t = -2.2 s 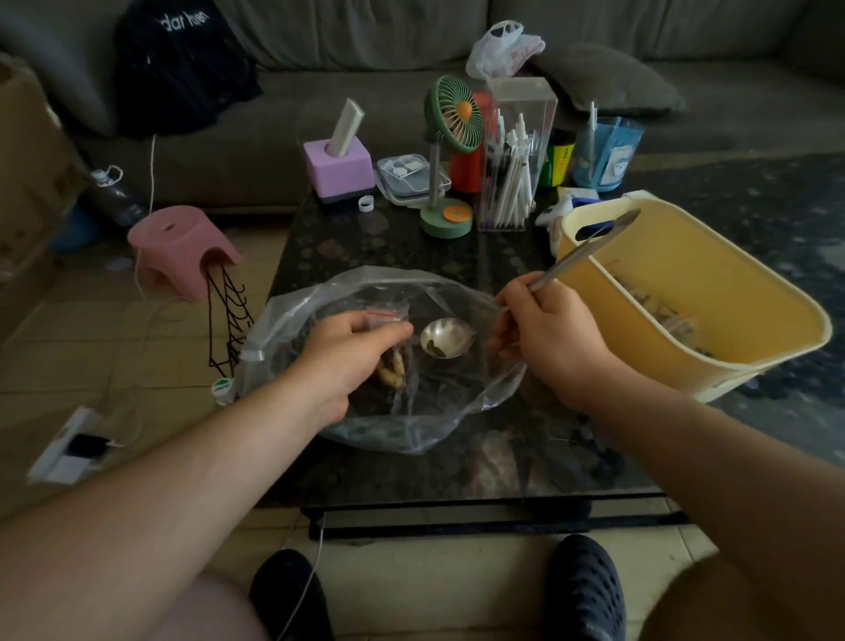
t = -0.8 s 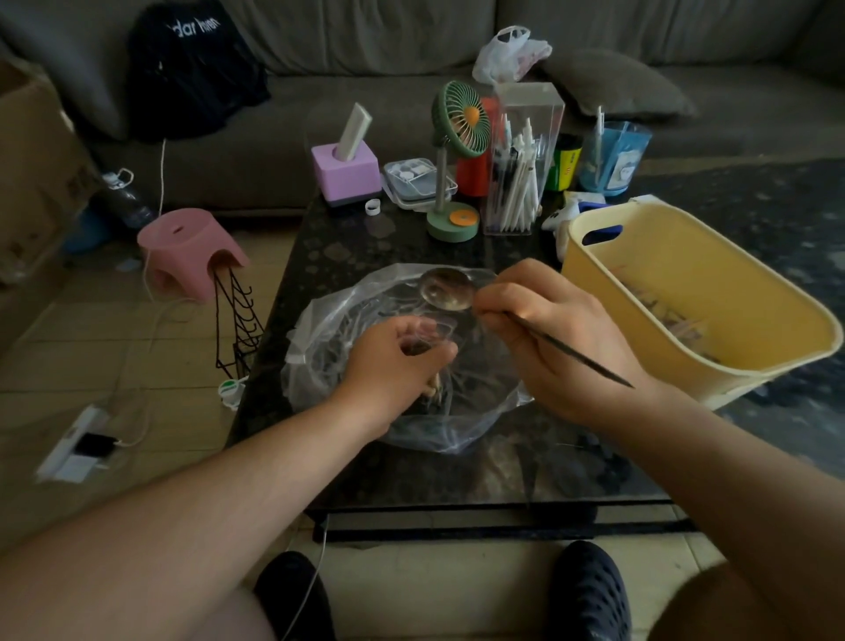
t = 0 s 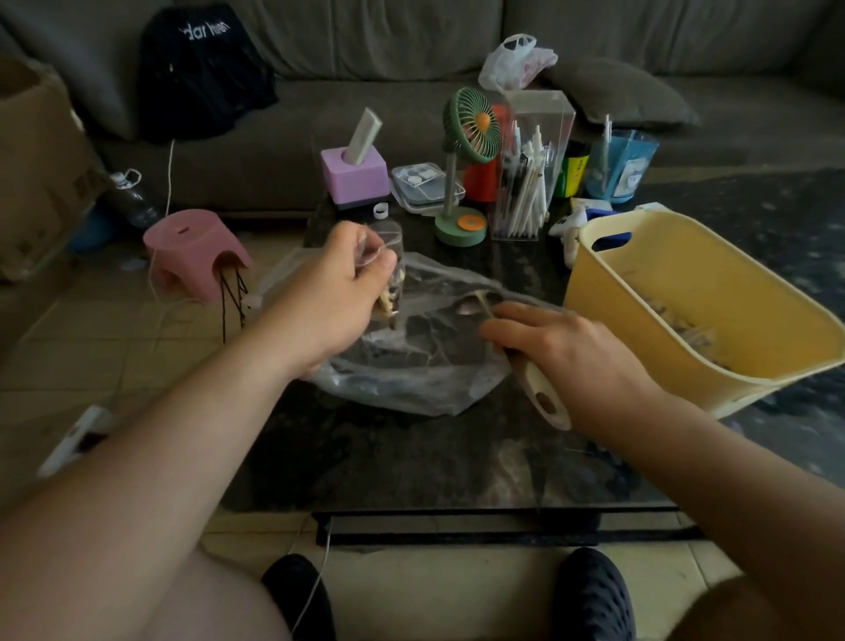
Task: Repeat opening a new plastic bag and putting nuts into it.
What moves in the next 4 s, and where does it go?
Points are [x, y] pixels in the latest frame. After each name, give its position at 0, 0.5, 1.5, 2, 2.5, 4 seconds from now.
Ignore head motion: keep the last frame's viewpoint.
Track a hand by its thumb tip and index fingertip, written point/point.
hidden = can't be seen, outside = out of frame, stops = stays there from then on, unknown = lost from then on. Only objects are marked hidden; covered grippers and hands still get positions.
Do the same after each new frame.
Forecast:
small clear zip bag of nuts: [388, 280] [400, 257] [417, 308] [401, 340] [394, 332] [445, 337]
long metal spoon: [512, 350] [525, 367] [522, 419] [507, 402] stops
large clear plastic bag: [403, 337] [430, 327] [458, 340] [443, 348] [433, 360] [435, 368]
left hand: [387, 243]/[390, 248] [401, 225]/[400, 224] [420, 272]/[422, 277] [401, 310]/[401, 304] [395, 300]/[395, 294] [441, 320]/[437, 308]
right hand: [520, 367]/[471, 326] [484, 371]/[467, 367] [465, 372]/[435, 350] [419, 397]/[414, 348] [420, 433]/[418, 336] [455, 336]/[448, 294]

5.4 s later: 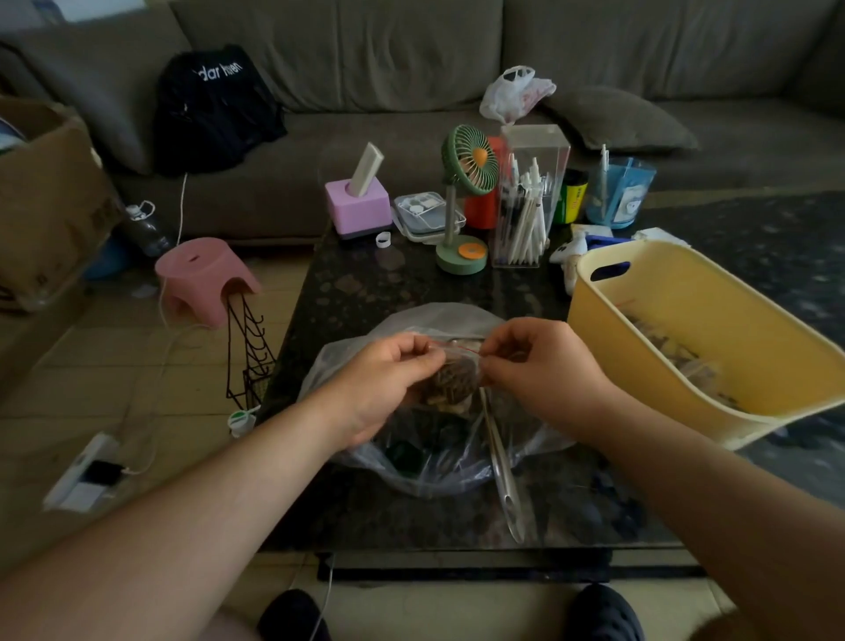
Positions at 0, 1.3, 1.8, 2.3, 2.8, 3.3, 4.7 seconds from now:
left hand: [441, 358]/[452, 355] [424, 344]/[436, 341] [424, 350]/[441, 345] [436, 350]/[452, 347] [433, 356]/[453, 353] [445, 350]/[457, 351] [437, 343]/[450, 348]
right hand: [483, 363]/[481, 355] [478, 346]/[472, 354] [474, 345]/[469, 351] [475, 345]/[471, 352] [452, 352]/[463, 359] [463, 350]/[461, 357] [468, 349]/[470, 354]

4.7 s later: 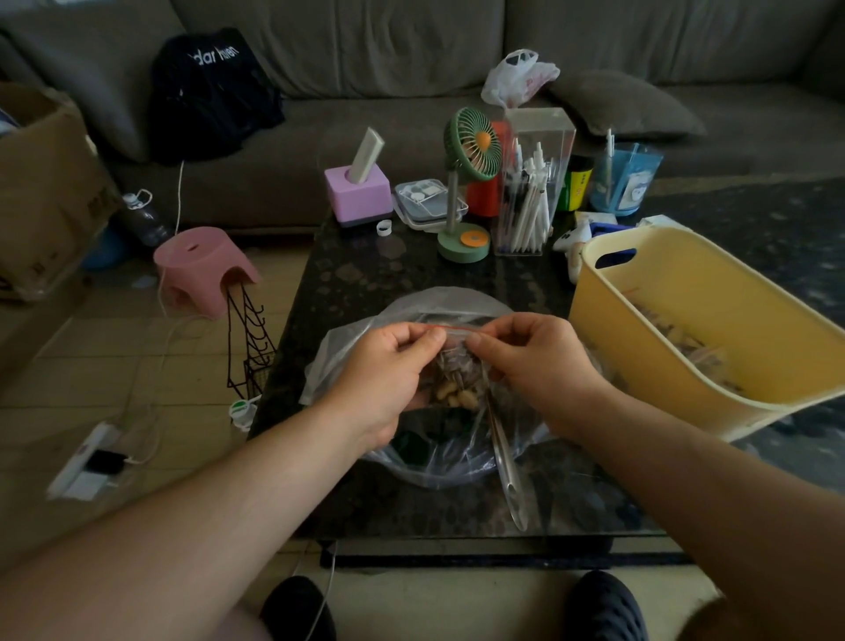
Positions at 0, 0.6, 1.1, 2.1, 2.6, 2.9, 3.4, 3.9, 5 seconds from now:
small clear zip bag of nuts: [458, 370] [454, 371] [453, 372] [470, 367] [459, 377] [450, 383] [456, 382] [453, 383] [498, 331]
left hand: [439, 331]/[452, 337] [433, 327]/[442, 329] [429, 331]/[452, 350] [476, 362]/[483, 362] [464, 344]/[449, 342] [463, 351]/[456, 347] [457, 332]/[458, 345] [462, 350]/[460, 347] [492, 321]/[496, 301]
right hand: [472, 337]/[474, 342] [477, 333]/[476, 345] [485, 332]/[481, 348] [490, 309]/[493, 343] [461, 346]/[445, 351] [455, 376]/[444, 363] [467, 340]/[458, 350] [459, 349]/[460, 348] [508, 336]/[509, 315]

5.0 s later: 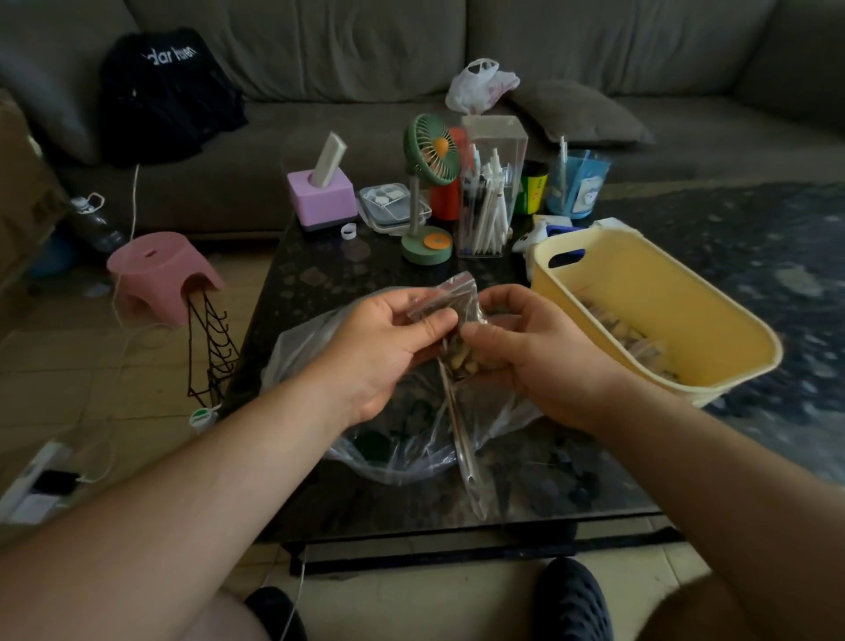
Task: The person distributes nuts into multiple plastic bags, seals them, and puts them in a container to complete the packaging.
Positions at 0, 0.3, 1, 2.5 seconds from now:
small clear zip bag of nuts: [456, 328] [533, 276] [620, 268] hidden
yellow plastic basket: [652, 317] [652, 317] [636, 332] [722, 340]
left hand: [449, 319]/[453, 300] [506, 224]/[530, 244] [552, 276]/[566, 254] [601, 280]/[612, 227]
right hand: [463, 332]/[465, 313] [538, 278]/[527, 263] [621, 269]/[627, 249] [583, 297]/[565, 285]

